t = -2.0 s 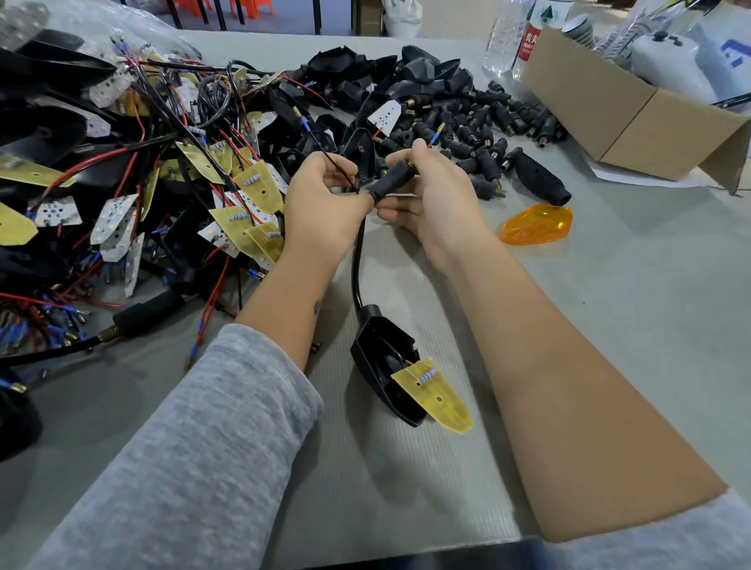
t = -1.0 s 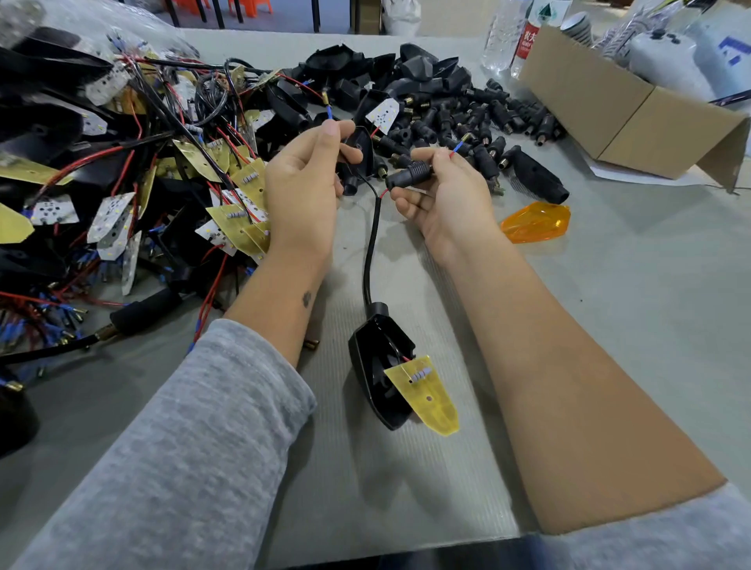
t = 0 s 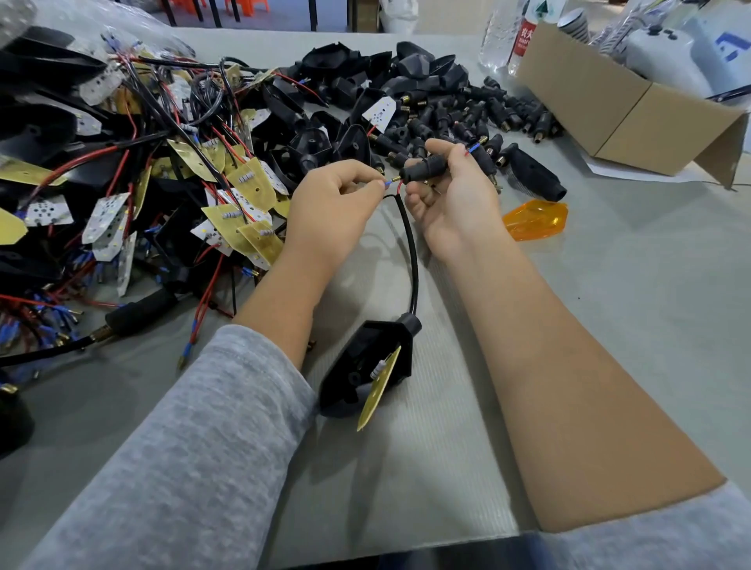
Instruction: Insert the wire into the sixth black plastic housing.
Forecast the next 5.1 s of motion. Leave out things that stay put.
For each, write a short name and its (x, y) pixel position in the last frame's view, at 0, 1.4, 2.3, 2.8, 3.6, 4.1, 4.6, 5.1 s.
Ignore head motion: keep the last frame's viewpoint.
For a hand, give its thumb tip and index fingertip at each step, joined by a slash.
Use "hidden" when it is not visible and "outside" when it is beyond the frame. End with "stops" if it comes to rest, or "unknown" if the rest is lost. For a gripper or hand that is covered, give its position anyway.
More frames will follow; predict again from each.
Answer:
black plastic housing: (364, 367) (365, 378) (369, 380) (368, 390) (363, 391) stops
LED board with wire: (378, 388) (378, 399) (366, 396) (351, 416) (360, 411) (369, 411) (366, 410) (362, 413)
black rubber stalk with brass thread: (424, 168) (407, 170) (408, 159) (407, 160) (408, 157) stops
left hand: (379, 181)/(392, 186) (368, 170)/(373, 172) (358, 175)/(371, 176) (371, 175)/(378, 177) (369, 172)/(385, 184) (367, 169)/(388, 189) (376, 171)/(390, 182) (394, 184)/(392, 198)
right hand: (457, 154)/(426, 147) (429, 145)/(404, 154) (399, 157)/(408, 154) (386, 155)/(404, 158) (393, 154)/(406, 154) (402, 145)/(411, 152) (396, 142)/(413, 147) (390, 151)/(408, 152)

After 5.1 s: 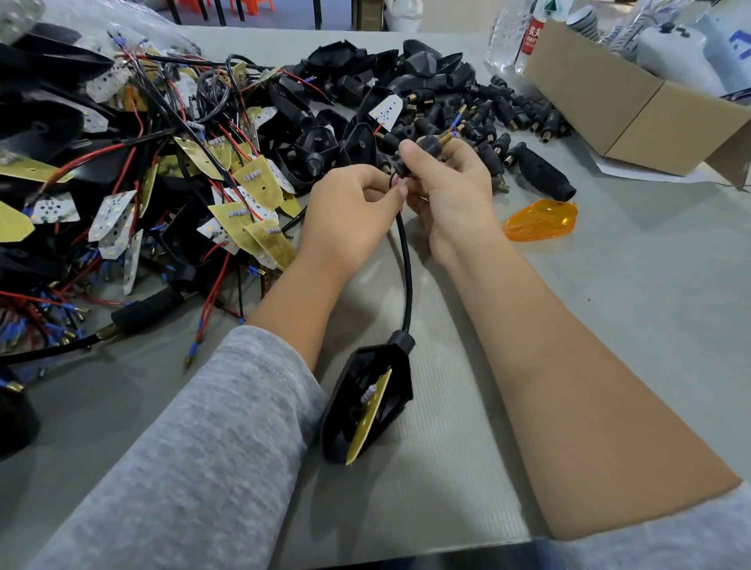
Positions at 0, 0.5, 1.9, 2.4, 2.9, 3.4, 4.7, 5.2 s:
black plastic housing: (367, 394) (362, 396) (374, 368) (370, 337) (366, 301) (370, 290) (363, 252) (363, 253)
LED board with wire: (368, 415) (399, 410) (388, 356) (385, 330) (382, 294) (388, 283) (382, 248) (380, 249)
black rubber stalk with brass thread: (420, 153) (432, 151) (427, 151) (416, 157) (435, 157) (423, 161) (430, 150) (414, 158)
left hand: (402, 184)/(400, 198) (405, 186)/(407, 198) (392, 179)/(406, 201) (398, 177)/(378, 158) (395, 196)/(384, 179) (407, 210)/(393, 192) (397, 190)/(405, 213) (392, 187)/(402, 202)
right hand: (398, 150)/(416, 152) (420, 145)/(426, 150) (411, 150)/(417, 152) (396, 164)/(405, 163) (418, 154)/(425, 157) (402, 168)/(413, 164) (409, 146)/(414, 156) (391, 160)/(397, 169)

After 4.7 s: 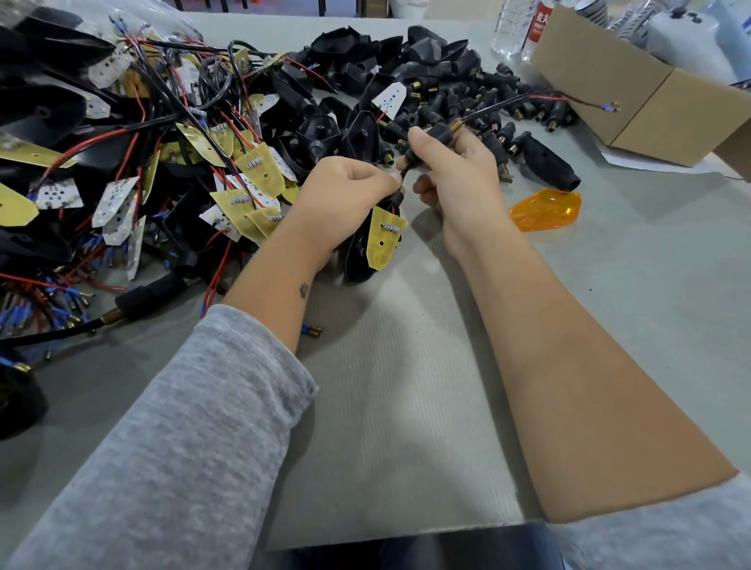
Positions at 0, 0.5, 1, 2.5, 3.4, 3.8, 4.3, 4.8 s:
black plastic housing: (364, 241) (364, 242) (365, 206) (359, 162) (366, 152) (357, 145) (358, 147) (348, 139)
LED board with wire: (384, 237) (381, 238) (375, 230) (386, 181) (374, 161) (364, 159) (363, 160) (358, 148)
black rubber stalk with brass thread: (432, 139) (416, 146) (429, 152) (429, 142) (443, 135) (435, 139) (440, 151) (434, 144)
left hand: (398, 179)/(407, 201) (394, 175)/(403, 191) (400, 188)/(405, 168) (387, 150)/(372, 135) (361, 147)/(344, 170) (357, 145)/(322, 131) (359, 144)/(329, 112) (342, 129)/(329, 118)
right hand: (412, 134)/(416, 144) (393, 148)/(399, 157) (468, 126)/(432, 132) (411, 141)/(417, 137) (422, 139)/(435, 123) (451, 122)/(425, 129) (471, 138)/(462, 137) (477, 134)/(471, 144)

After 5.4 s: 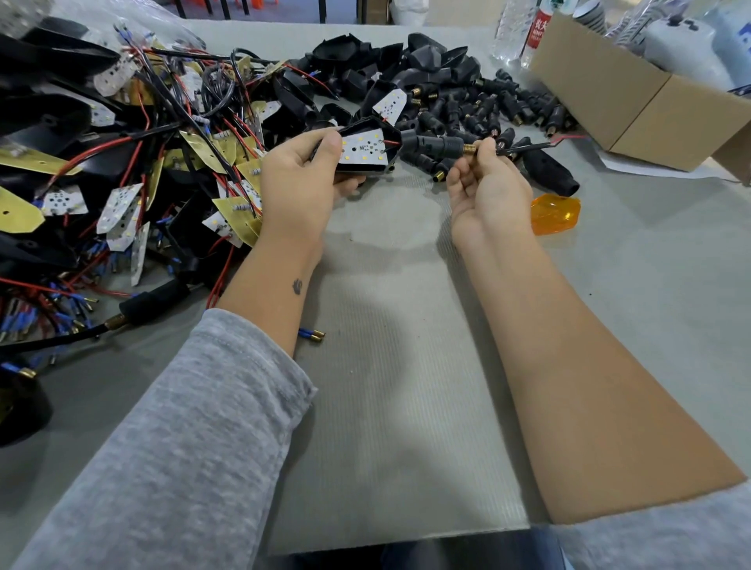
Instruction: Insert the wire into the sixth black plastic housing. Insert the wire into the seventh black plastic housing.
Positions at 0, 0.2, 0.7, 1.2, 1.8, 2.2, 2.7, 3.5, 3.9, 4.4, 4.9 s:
black plastic housing: (358, 141) (359, 139) (347, 141) (289, 137) (275, 139) outside outside outside outside stops
LED board with wire: (360, 148) (360, 146) (351, 142) (286, 140) (271, 138) (208, 1) outside outside outside stops
black rubber stalk with brass thread: (439, 147) (438, 145) (434, 143) (380, 148) (366, 156) (309, 79) outside hidden hidden hidden hidden
LED board with wire: hidden hidden hidden hidden hidden hidden hidden hidden hidden (480, 149) (502, 126)
left hand: (331, 140)/(347, 136) (332, 138)/(346, 134) (358, 152)/(346, 140) (324, 122)/(369, 133) (351, 142)/(346, 142) (295, 48)/(310, 44) outside (15, 6)/outside (221, 137)/(258, 142) (395, 99)/(404, 79) (399, 146)/(380, 138)
right hand: (479, 143)/(474, 152) (479, 143)/(473, 150) (475, 143)/(466, 146) (420, 147)/(417, 150) (433, 175)/(421, 145) (396, 143)/(397, 142) (27, 172)/(38, 135) (289, 187)/(269, 178) (335, 186)/(317, 184) (494, 132)/(436, 99) (409, 152)/(388, 123)

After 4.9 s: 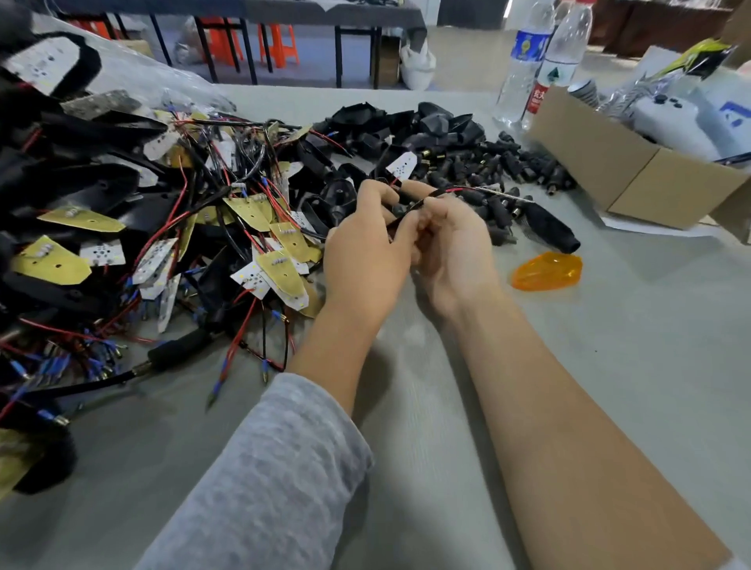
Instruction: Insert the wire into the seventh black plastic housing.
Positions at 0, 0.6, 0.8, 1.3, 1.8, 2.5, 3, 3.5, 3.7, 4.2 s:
LED board with wire: (505, 195) (575, 226) (584, 215) (592, 192) (532, 180) (407, 165) (410, 165) (498, 146) (423, 143) (517, 90)
black rubber stalk with brass thread: hidden hidden hidden hidden (410, 230) (392, 215) (404, 238) (412, 237) (405, 243) (405, 243)
black rubber stalk with brass thread: (411, 254) (411, 254) (411, 254) hidden hidden hidden hidden (408, 262) (441, 299) (441, 299)
left hand: (411, 209)/(393, 201) (364, 227)/(372, 212) (374, 210)/(377, 216) (433, 232)/(422, 263) (422, 254)/(419, 268) (391, 215)/(403, 232) (386, 217)/(394, 214) (374, 217)/(382, 222) (385, 218)/(380, 199) (367, 224)/(372, 204)
right hand: (420, 214)/(401, 189) (509, 200)/(496, 189) (516, 191)/(504, 191) (479, 191)/(494, 199) (478, 229)/(479, 248) (406, 230)/(395, 222) (415, 215)/(397, 228) (461, 205)/(445, 211) (419, 216)/(412, 236) (481, 173)/(446, 191)

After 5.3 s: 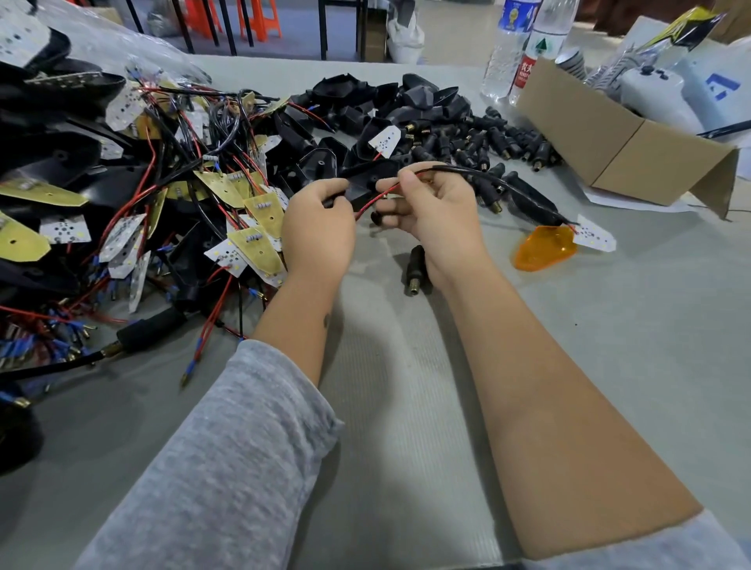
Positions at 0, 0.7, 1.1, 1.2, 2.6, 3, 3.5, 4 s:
LED board with wire: (594, 235) (610, 247) (588, 246) (587, 246) (564, 197) (551, 183) (485, 183) (440, 169)
black plastic housing: (368, 182) (378, 182) (384, 173) (386, 171) (386, 194) (383, 189) (362, 163) (379, 170)
left hand: (336, 201)/(347, 177) (361, 212)/(349, 179) (370, 196)/(355, 176) (364, 186)/(344, 168) (337, 170)/(353, 163) (353, 178)/(368, 169) (295, 159)/(312, 152) (328, 163)/(341, 154)
right hand: (405, 175)/(397, 178) (433, 168)/(427, 167) (403, 175)/(393, 178) (400, 175)/(390, 177) (443, 172)/(421, 173) (423, 169)/(402, 174) (443, 176)/(436, 170) (425, 172)/(412, 178)

